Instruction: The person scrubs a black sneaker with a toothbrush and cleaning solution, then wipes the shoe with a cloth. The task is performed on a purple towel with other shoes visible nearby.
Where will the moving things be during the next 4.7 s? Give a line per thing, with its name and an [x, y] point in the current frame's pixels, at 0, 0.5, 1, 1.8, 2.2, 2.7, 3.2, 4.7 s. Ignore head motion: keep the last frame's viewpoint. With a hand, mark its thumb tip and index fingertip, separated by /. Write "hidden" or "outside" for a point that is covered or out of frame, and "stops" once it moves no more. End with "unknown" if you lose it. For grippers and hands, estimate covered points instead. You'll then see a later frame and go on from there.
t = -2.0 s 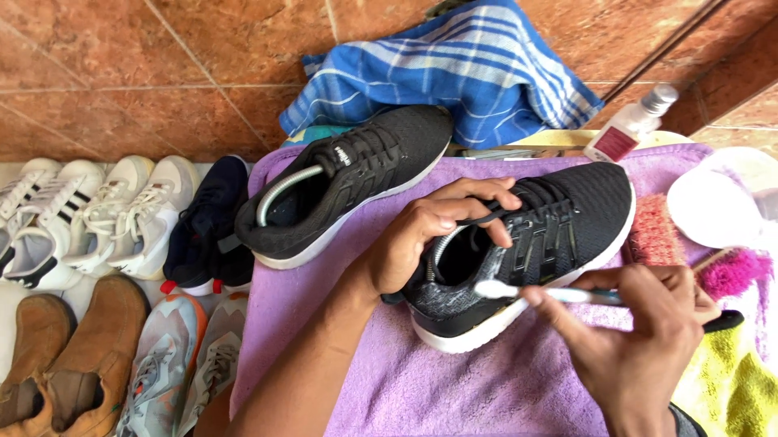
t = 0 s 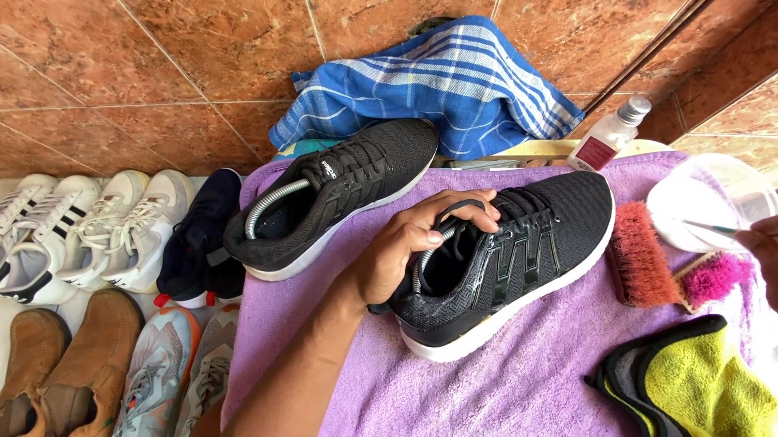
white and teal toothbrush: [723, 231] [732, 245] [747, 270] [525, 305] [525, 306] [490, 321] [486, 320] [476, 341]
left hand: [438, 242]/[491, 219] [440, 244]/[493, 230] [441, 246]/[494, 232] [446, 251]/[499, 238] stops

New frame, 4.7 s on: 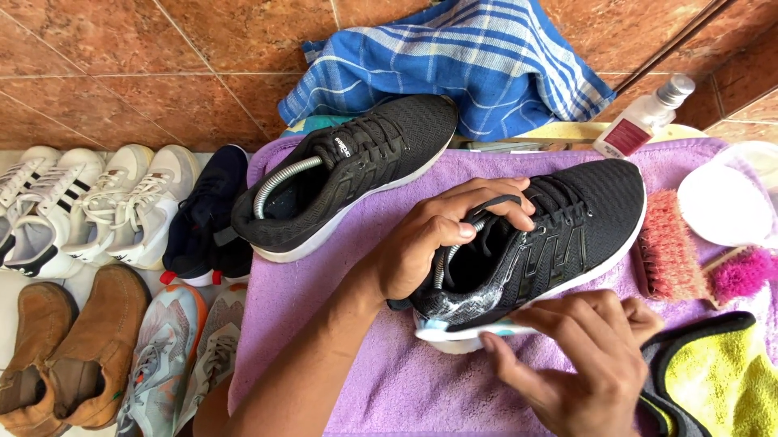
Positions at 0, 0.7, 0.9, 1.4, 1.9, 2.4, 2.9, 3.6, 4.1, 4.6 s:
white and teal toothbrush: [492, 331] [526, 300] [529, 309] [564, 286] [573, 248] [560, 247] [548, 273] [557, 281] [558, 275] [565, 264]
left hand: [471, 236]/[526, 230] [469, 232]/[524, 229] [470, 236]/[527, 233] [478, 241]/[525, 230] [489, 234]/[531, 231] [490, 225]/[531, 226] stops
right hand: [483, 326]/[513, 317] [522, 293]/[550, 295] [522, 306]/[548, 306] [560, 287]/[591, 280] [571, 257]/[595, 239] [552, 260]/[576, 247] [534, 278]/[568, 261] [549, 281]/[568, 275] [555, 274]/[573, 267] [562, 263]/[582, 257]

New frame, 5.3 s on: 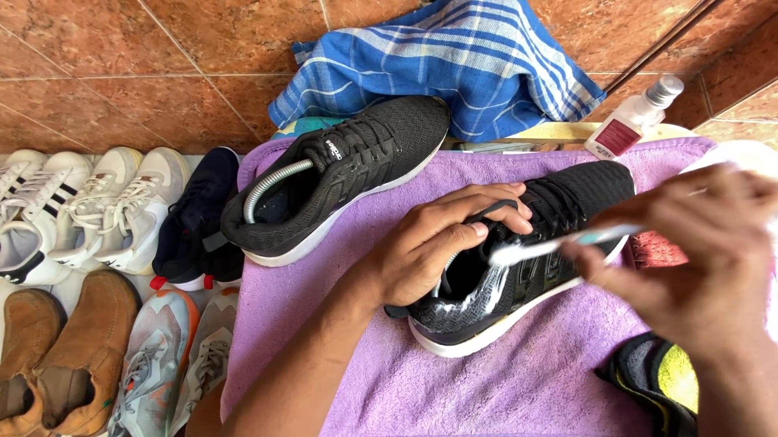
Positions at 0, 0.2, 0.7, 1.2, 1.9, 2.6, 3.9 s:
white and teal toothbrush: [569, 242] [548, 270] [524, 302] [494, 322] [492, 319] [538, 302] [551, 294]
right hand: [561, 249]/[590, 229] [543, 284]/[563, 272] [520, 309]/[535, 290] [491, 325]/[519, 312] [488, 318]/[522, 305] [536, 305]/[567, 291] [541, 295]/[564, 293]

